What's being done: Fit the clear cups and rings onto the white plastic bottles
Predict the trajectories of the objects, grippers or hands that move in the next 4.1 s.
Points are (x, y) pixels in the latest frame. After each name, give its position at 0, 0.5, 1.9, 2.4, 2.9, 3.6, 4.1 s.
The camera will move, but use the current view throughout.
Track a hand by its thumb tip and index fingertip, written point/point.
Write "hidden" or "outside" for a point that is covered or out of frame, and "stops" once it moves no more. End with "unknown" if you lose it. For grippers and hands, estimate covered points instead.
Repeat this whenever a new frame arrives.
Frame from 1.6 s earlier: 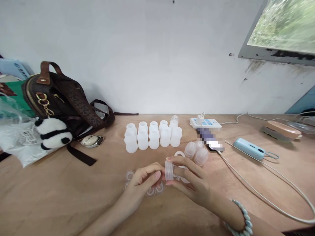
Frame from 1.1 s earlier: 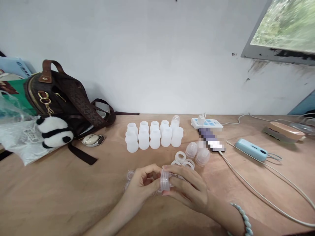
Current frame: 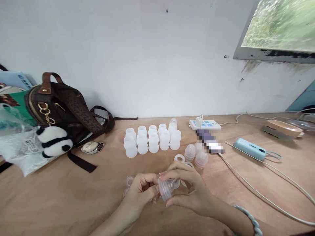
translucent screw ring: (165, 189) (202, 146) (179, 162) stops
clear silicone nipple: (169, 187) (130, 188) (121, 187) hidden hidden hidden hidden
white plastic bottle: (172, 128) (172, 128) (172, 128) (174, 129) (160, 168) (149, 161) (158, 168)
clear dome cap: (173, 122) (173, 122) (173, 122) (176, 120) (185, 153) (198, 137) hidden
translucent screw ring: (173, 125) (173, 125) (173, 125) (175, 125) (177, 156) (164, 148) (173, 161)
clear silicone nipple: hidden hidden hidden hidden (184, 153) (169, 141) (179, 158)
left hand: (165, 188)/(159, 201) (131, 184)/(124, 200) (114, 165)/(111, 169) (139, 154)/(141, 156) (162, 180)/(162, 163) (153, 165)/(153, 165) (155, 172)/(156, 159)
right hand: (165, 210)/(160, 181) (202, 149)/(198, 141) (184, 142)/(181, 138) (174, 118)/(174, 114) (175, 156)/(181, 161) (197, 136)/(198, 133) (176, 152)/(173, 152)

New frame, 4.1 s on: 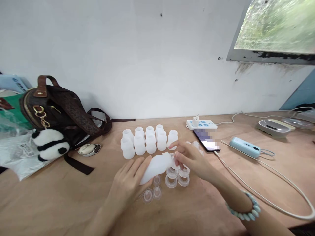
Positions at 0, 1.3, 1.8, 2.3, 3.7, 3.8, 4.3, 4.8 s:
white plastic bottle: (154, 168) (154, 174) (154, 175) (147, 168) (168, 129) stops
translucent screw ring: (169, 160) (168, 164) (170, 163) (168, 169) (178, 136) (177, 136) (174, 143) (154, 175)
clear silicone nipple: (175, 157) hidden (176, 161) (176, 171) (181, 137) (180, 136) (179, 141) (162, 177)
left hand: (151, 172)/(152, 159) (151, 176)/(151, 164) (155, 181)/(152, 167) (154, 175)/(151, 164) (137, 163)/(140, 153) (137, 163)/(141, 153) (142, 165)/(145, 158) (158, 175)/(164, 180)
right hand: (171, 152)/(169, 151) (166, 158)/(164, 161) (168, 169)/(165, 163) (168, 176)/(162, 154) (176, 141)/(180, 141) (175, 141)/(178, 140) (171, 149)/(176, 140) (159, 186)/(155, 178)

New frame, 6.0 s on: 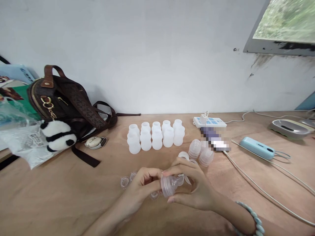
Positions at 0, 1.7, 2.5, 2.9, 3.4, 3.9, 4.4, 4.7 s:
translucent screw ring: (167, 186) (192, 146) (191, 166) (190, 164) (193, 166) stops
clear silicone nipple: (176, 182) (122, 192) stops
left hand: (169, 182)/(168, 190) (115, 178)/(113, 181) (131, 153)/(132, 153) (131, 154)/(132, 154) (129, 154)/(130, 153) (128, 152)/(129, 151) (127, 144)/(125, 152) (126, 146)/(123, 146)
right hand: (168, 205)/(163, 178) (190, 150)/(186, 142) (186, 166)/(177, 155) (187, 165)/(175, 156) (213, 134)/(208, 134) (213, 131)/(206, 130) (187, 147)/(183, 153) (194, 140)/(191, 143)

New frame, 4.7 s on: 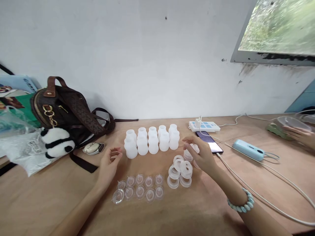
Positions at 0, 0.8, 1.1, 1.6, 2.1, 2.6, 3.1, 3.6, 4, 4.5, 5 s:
translucent screw ring: (186, 168) (186, 168) (186, 168) (186, 168) (189, 160) (168, 167) (163, 167) (161, 167) (162, 172) (162, 179) (159, 171)
clear silicone nipple: (118, 196) (118, 196) (118, 196) (118, 196) (108, 195) (157, 161) (164, 167) (165, 166) (166, 172) (167, 178) (168, 172)
left hand: (123, 151)/(120, 151) (129, 153)/(124, 147) (124, 149)/(121, 144) (111, 211)/(111, 192) (102, 200)/(105, 192) (164, 165)/(159, 160) (164, 171)/(160, 158) (165, 171)/(161, 161) (168, 181)/(166, 165) (168, 192)/(162, 177) (166, 181)/(161, 164)
right hand: (186, 144)/(183, 147) (189, 143)/(185, 143) (192, 142)/(188, 142) (188, 163)/(188, 159) (189, 164)/(185, 157) (168, 172)/(164, 161) (163, 173)/(161, 162) (166, 168)/(171, 170) (165, 169)/(172, 175) (166, 174)/(177, 185) (164, 181)/(166, 167)

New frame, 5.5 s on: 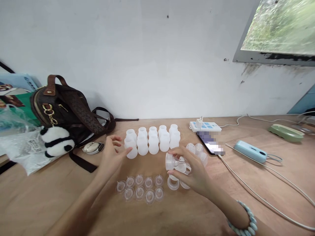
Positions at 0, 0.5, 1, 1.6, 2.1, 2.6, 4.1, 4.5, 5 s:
clear dome cap: (190, 149) (190, 149) (190, 149) (190, 149) (190, 149) (190, 149) (176, 157) (176, 167) (179, 178)
translucent screw ring: (170, 161) (172, 159) (168, 164) (170, 171) (162, 161) (168, 171) (161, 161) (165, 167) (169, 178)
clear silicone nipple: (179, 164) (181, 161) (175, 166) (172, 161) (170, 158) (176, 170) (169, 159) (173, 166) (177, 178)
white plastic bottle: (131, 148) (126, 148) (145, 169) (149, 176) (144, 167) (147, 175) (142, 169) (142, 173) (147, 181)
left hand: (132, 146)/(121, 140) (132, 150)/(126, 140) (146, 168)/(145, 163) (153, 184)/(154, 171) (147, 170)/(145, 162) (152, 181)/(150, 168) (145, 171)/(144, 162) (146, 175)/(145, 165) (152, 182)/(150, 171)
right hand: (168, 169)/(169, 156) (171, 166)/(171, 153) (172, 169)/(165, 163) (171, 164)/(176, 178) (168, 172)/(172, 177) (165, 180)/(166, 166) (177, 162)/(175, 150) (175, 173)/(171, 161) (168, 189)/(171, 173)

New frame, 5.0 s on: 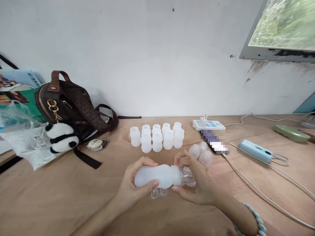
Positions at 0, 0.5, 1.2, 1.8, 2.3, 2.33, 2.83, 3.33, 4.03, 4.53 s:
translucent screw ring: hidden hidden (185, 162) (185, 162) (185, 162) (185, 162) (184, 164) (184, 155) (173, 162) (170, 164)
clear silicone nipple: hidden (125, 182) (125, 182) (125, 182) (125, 182) (125, 182) (125, 183) (143, 175) (170, 162) (171, 164)
clear dome cap: (187, 176) (186, 180) (110, 118) (130, 138) (135, 136) stops
translucent screw ring: (177, 176) (180, 180) (115, 125) (131, 142) (135, 141) stops
clear silicone nipple: (186, 176) (188, 180) (110, 118) (130, 136) (134, 135) stops
white plastic bottle: (154, 178) (158, 183) (122, 138) (134, 149) (137, 149) stops
left hand: (158, 179)/(156, 168) (163, 188)/(160, 176) (123, 139)/(124, 131) (139, 153)/(134, 145) (136, 153)/(128, 151) (134, 156)/(127, 153) (129, 193)/(131, 177) unknown
right hand: (174, 186)/(178, 171) (171, 188)/(171, 170) (195, 148)/(197, 140) (198, 143)/(200, 138) (186, 151)/(187, 151) (185, 157)/(186, 154) (185, 176)/(182, 166) (185, 159)/(180, 151) (173, 169)/(173, 160) (175, 164)/(175, 167)

